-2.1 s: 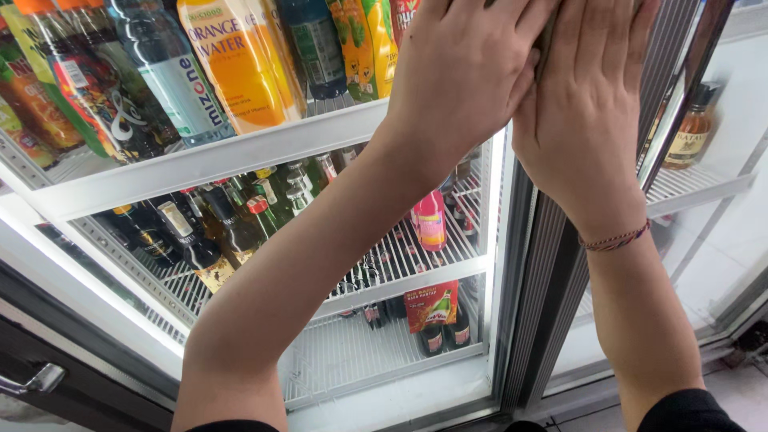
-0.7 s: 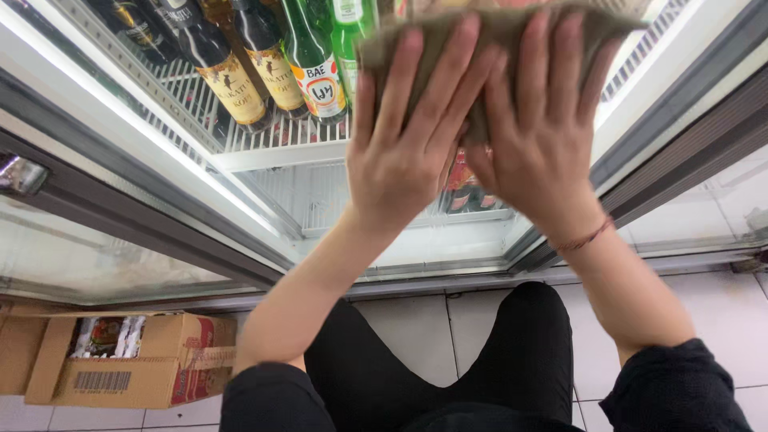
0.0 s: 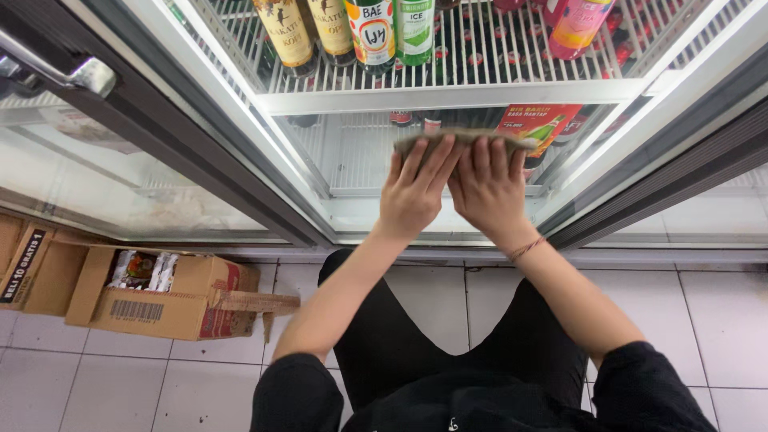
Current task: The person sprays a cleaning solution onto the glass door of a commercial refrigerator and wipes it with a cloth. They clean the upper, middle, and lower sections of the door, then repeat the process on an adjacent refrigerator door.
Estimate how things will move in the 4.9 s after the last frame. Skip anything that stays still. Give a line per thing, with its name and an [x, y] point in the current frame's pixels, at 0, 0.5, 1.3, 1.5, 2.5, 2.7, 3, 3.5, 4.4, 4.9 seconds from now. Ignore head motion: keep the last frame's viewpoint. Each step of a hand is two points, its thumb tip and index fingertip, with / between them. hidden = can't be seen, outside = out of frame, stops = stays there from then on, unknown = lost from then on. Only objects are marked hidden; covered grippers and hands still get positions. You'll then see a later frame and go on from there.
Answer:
olive green cloth: [463, 143] [415, 67] [299, 89] [300, 118] [306, 201] [275, 142] [299, 194] [349, 240] [361, 204] [371, 225]
right hand: [449, 174]/[465, 143] [421, 92]/[431, 32] [321, 111]/[321, 75] unknown

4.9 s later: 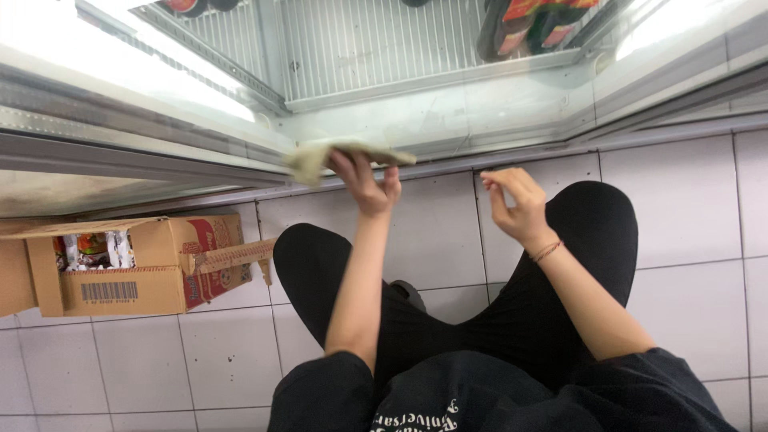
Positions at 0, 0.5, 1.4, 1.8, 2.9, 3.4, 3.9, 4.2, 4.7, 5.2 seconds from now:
olive green cloth: [346, 156] [397, 155] [437, 153] [473, 72] [536, 123] [678, 5] [563, 104] [640, 83] [592, 73] [506, 150]
left hand: [395, 170]/[353, 144] [386, 172]/[396, 168] [410, 167]/[421, 162] [503, 104]/[530, 77] [510, 144]/[539, 131] [675, 48]/outside [546, 128]/[582, 107] [599, 118]/[662, 98] [576, 116]/[630, 92] [497, 166]/[509, 157]
right hand: [494, 178]/[485, 172] [544, 163]/[540, 150] [558, 192]/[553, 177] [558, 183]/[552, 168] [598, 175]/[594, 158] [610, 173]/[613, 156] [624, 184]/[634, 165] [621, 188]/[629, 168] [614, 194]/[623, 168] [589, 189]/[593, 168]

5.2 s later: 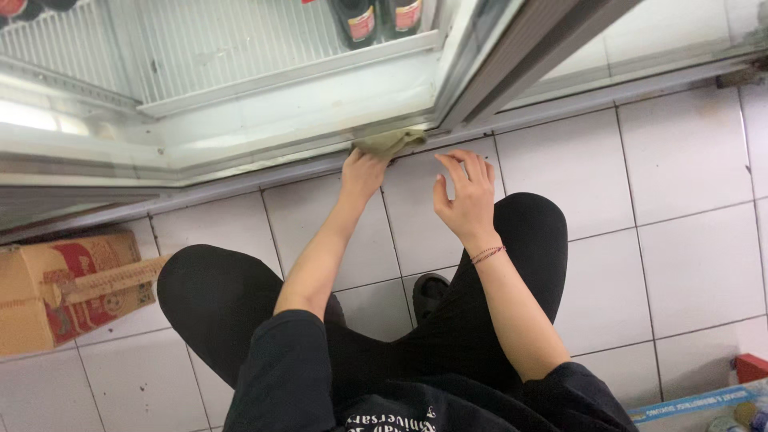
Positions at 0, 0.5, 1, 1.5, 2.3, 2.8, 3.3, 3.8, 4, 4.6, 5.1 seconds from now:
olive green cloth: [390, 143] [334, 150] [230, 159] [74, 147] [85, 184] [143, 137] [287, 158] [345, 143] [335, 142] [451, 111] [452, 170]
left hand: [383, 160]/[394, 150] [362, 148]/[344, 132] [270, 150]/[225, 153] [152, 140]/[72, 143] [118, 174]/[73, 181] [220, 146]/[170, 139] [315, 170]/[311, 147] [332, 160]/[345, 150] [316, 163]/[327, 153] [420, 139]/[439, 123] [441, 170]/[455, 160]
right hand: [441, 178]/[438, 157] [404, 175]/[394, 160] [360, 198]/[345, 188] [324, 213]/[308, 205] [285, 227]/[269, 222] [319, 217]/[304, 208] [381, 192]/[370, 179] [431, 182]/[427, 167] [446, 179]/[444, 166] [456, 185]/[456, 170] [485, 197]/[489, 180]

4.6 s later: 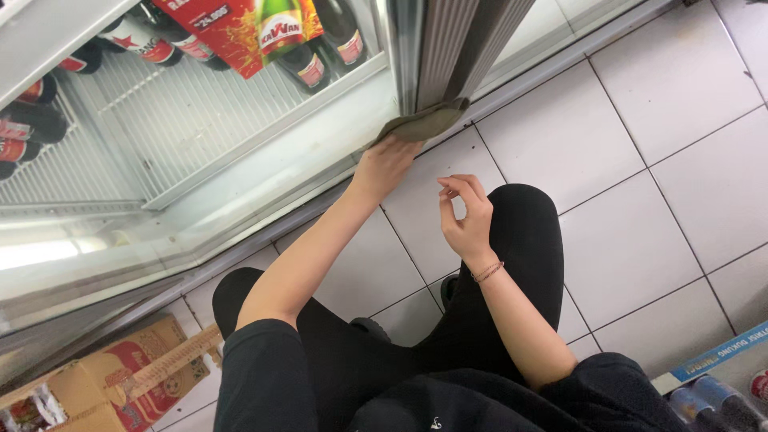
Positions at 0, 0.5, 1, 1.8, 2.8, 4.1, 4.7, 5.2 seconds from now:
olive green cloth: [422, 124] [448, 174] outside hidden hidden hidden hidden hidden
left hand: [402, 158]/[415, 137] [430, 181]/[441, 167] [582, 221]/[602, 198] unknown
right hand: [445, 194]/[440, 181] [476, 198]/[474, 181] [674, 255]/[621, 214] unknown

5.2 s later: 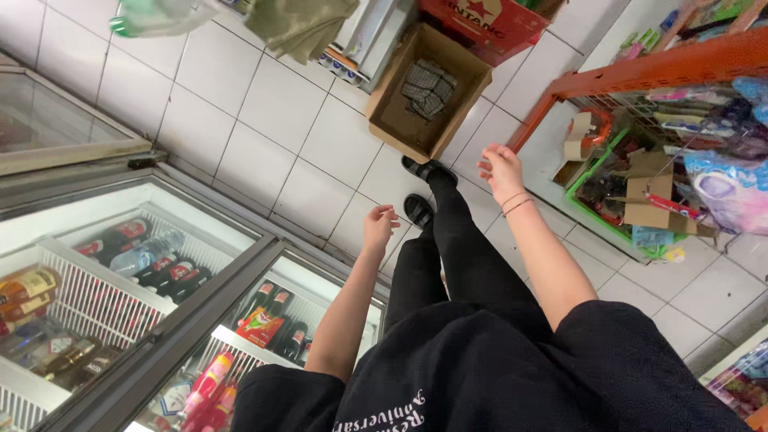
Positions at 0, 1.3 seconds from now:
left hand: [390, 209]/[393, 205] [436, 91]/[435, 89]
right hand: [486, 149]/[488, 145] [466, 87]/[472, 75]

